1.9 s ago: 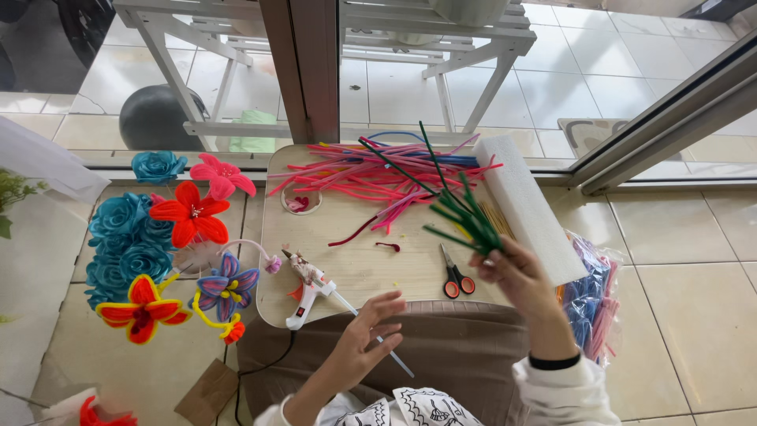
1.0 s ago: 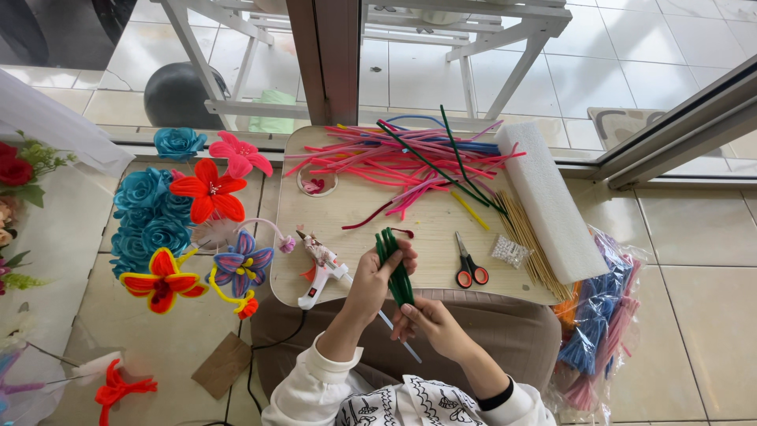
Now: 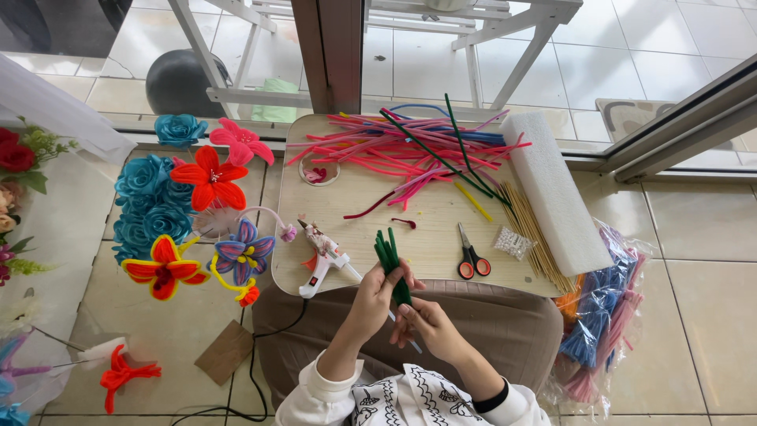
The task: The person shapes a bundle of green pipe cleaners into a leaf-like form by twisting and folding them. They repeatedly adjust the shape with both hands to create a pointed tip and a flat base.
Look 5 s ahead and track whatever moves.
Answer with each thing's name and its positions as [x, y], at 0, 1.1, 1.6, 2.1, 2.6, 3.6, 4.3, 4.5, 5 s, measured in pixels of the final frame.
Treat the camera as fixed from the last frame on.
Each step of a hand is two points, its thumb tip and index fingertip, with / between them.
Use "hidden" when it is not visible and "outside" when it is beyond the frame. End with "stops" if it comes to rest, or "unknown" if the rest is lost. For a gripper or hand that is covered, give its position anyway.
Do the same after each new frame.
bundle of green pipe cleaners: [395, 272] [401, 273] [399, 294] [278, 322] [283, 313] [275, 317] [383, 316] [386, 313] [393, 302]
left hand: [400, 266]/[407, 276] [408, 276]/[421, 272] [409, 290]/[416, 297] [286, 318]/[300, 322] [290, 308]/[305, 309] [284, 315]/[300, 313] [394, 314]/[403, 317] [392, 308]/[408, 313] [399, 304]/[407, 325]
right hand: [402, 306]/[402, 326] [401, 309]/[401, 328] [401, 281]/[409, 293] [325, 293]/[308, 277] [319, 293]/[304, 280] [306, 315]/[289, 286] [379, 298]/[374, 306] [387, 291]/[393, 309] [384, 300]/[379, 304]

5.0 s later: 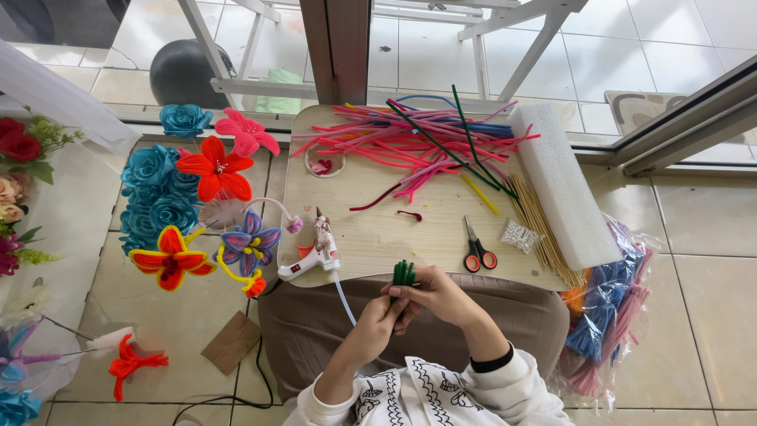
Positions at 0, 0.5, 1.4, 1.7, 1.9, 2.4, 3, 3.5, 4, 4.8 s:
bundle of green pipe cleaners: [401, 293] [408, 287] [381, 274] [387, 279] [386, 274] [392, 272] [402, 291] [408, 279] [415, 288] [399, 279]
left hand: [407, 296]/[414, 317] [402, 308]/[415, 321] [374, 261]/[379, 248] [387, 261]/[390, 250] [389, 259]/[394, 246] [398, 267]/[410, 259] [406, 284]/[414, 298] [408, 294]/[422, 309] [380, 285]/[393, 273] [403, 268]/[409, 263]
right hand: [392, 292]/[387, 296] [393, 285]/[395, 296] [396, 280]/[395, 275] [394, 294]/[386, 308] [395, 295]/[392, 308] [397, 292]/[394, 308] [396, 257]/[391, 270] [407, 247]/[398, 252] [405, 294]/[403, 304] [401, 296]/[402, 311]

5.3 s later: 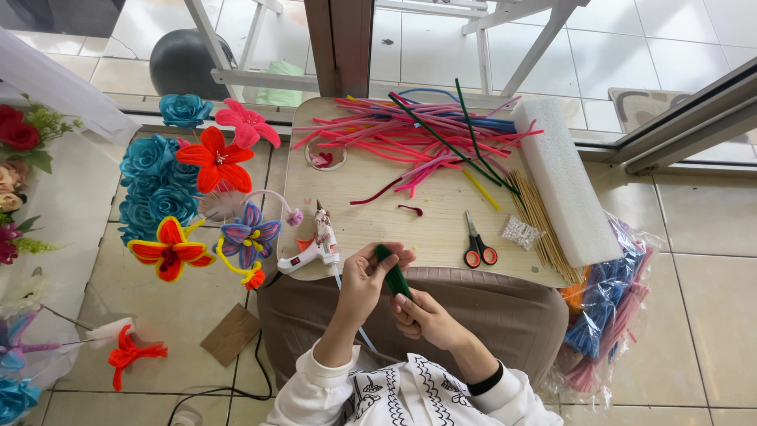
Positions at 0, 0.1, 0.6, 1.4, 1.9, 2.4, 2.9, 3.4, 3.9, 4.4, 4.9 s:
left hand: [395, 254]/[401, 248] [395, 254]/[401, 248] [387, 249]/[396, 243] [404, 262]/[412, 254] [395, 244]/[405, 238] [396, 244]/[407, 236] [384, 248]/[402, 245] [385, 250]/[395, 242] [385, 252]/[388, 249] [384, 245]/[394, 243] [381, 269]/[385, 262]

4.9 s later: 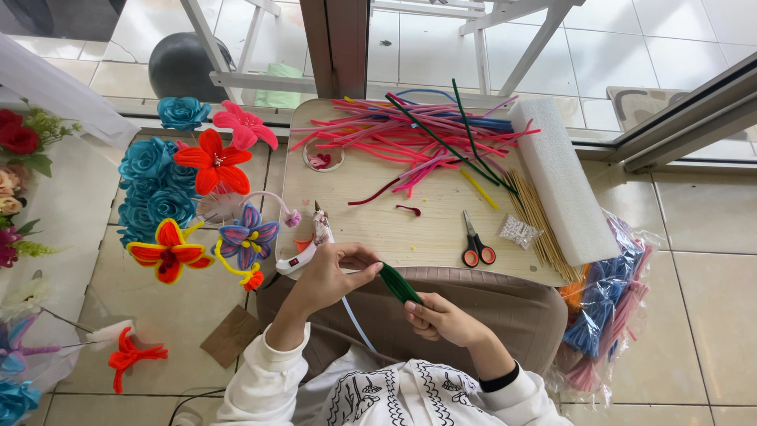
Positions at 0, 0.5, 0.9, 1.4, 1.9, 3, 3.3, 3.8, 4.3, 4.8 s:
bundle of green pipe cleaners: [401, 288] [402, 286] [406, 295] [406, 298] [403, 294] [393, 295] [396, 288] [407, 308] [407, 314] [401, 316]
left hand: [378, 270]/[382, 263] [386, 263]/[387, 260] [384, 283]/[388, 278] [384, 279]/[385, 277] [384, 269]/[385, 272] [365, 270]/[370, 273] [388, 274]/[395, 263] [406, 280]/[413, 283] [400, 285]/[404, 282] [395, 287]/[399, 278]
right hand: [407, 301]/[411, 318] [406, 304]/[413, 319] [415, 311]/[424, 325] [414, 316]/[425, 331] [410, 313]/[420, 326] [402, 312]/[409, 327] [403, 305]/[408, 322] [415, 283]/[399, 270] [405, 279]/[402, 274] [408, 285]/[406, 273]

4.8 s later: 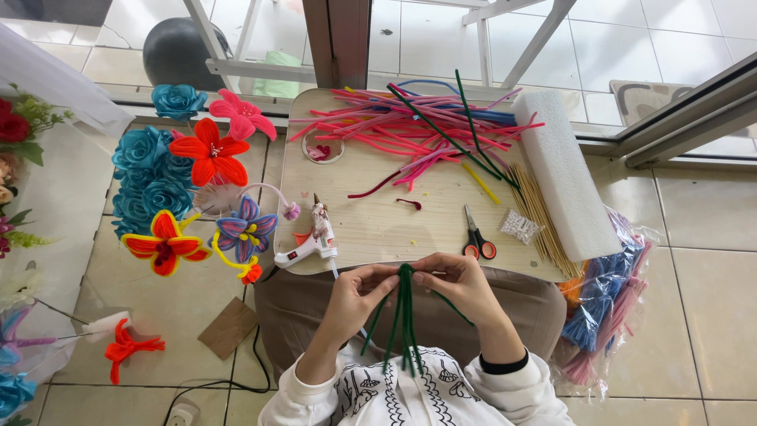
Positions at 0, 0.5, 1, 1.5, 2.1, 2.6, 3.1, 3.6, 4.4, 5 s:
bundle of green pipe cleaners: [405, 310] [407, 308] [404, 306] [403, 302] [401, 306] [405, 298] [406, 303] [405, 303] [399, 299] [401, 291]
left hand: [398, 281]/[402, 272] [405, 283]/[403, 271] [402, 278]/[404, 270] [399, 273]/[402, 265] [402, 270]/[402, 265] [406, 275]/[402, 264] [403, 270]/[401, 264] [402, 270]/[401, 263] [400, 263]/[399, 263] [400, 272]/[399, 262]

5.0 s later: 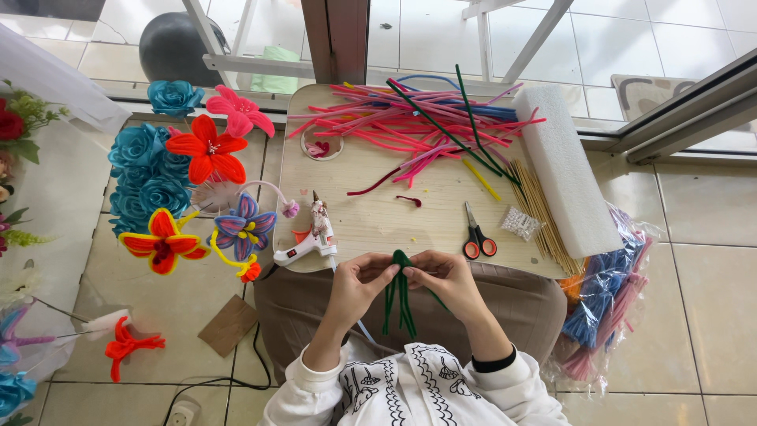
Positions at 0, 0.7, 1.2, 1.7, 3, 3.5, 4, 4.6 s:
bundle of green pipe cleaners: [401, 289] [402, 287] [403, 288] [400, 292] [403, 272] [410, 270] [405, 281] [404, 276]
left hand: [401, 269]/[400, 259] [396, 269]/[398, 257] [402, 271]/[399, 259] [406, 273]/[404, 260] [419, 277]/[425, 280] [417, 292]/[417, 294] [401, 249]/[419, 246] [404, 263]/[425, 261]
right hand: [405, 273]/[404, 264] [409, 268]/[406, 263] [402, 271]/[401, 262] [401, 280]/[400, 266] [402, 267]/[408, 255] [400, 255]/[390, 265] [390, 282]/[389, 291] [387, 294]/[394, 309]

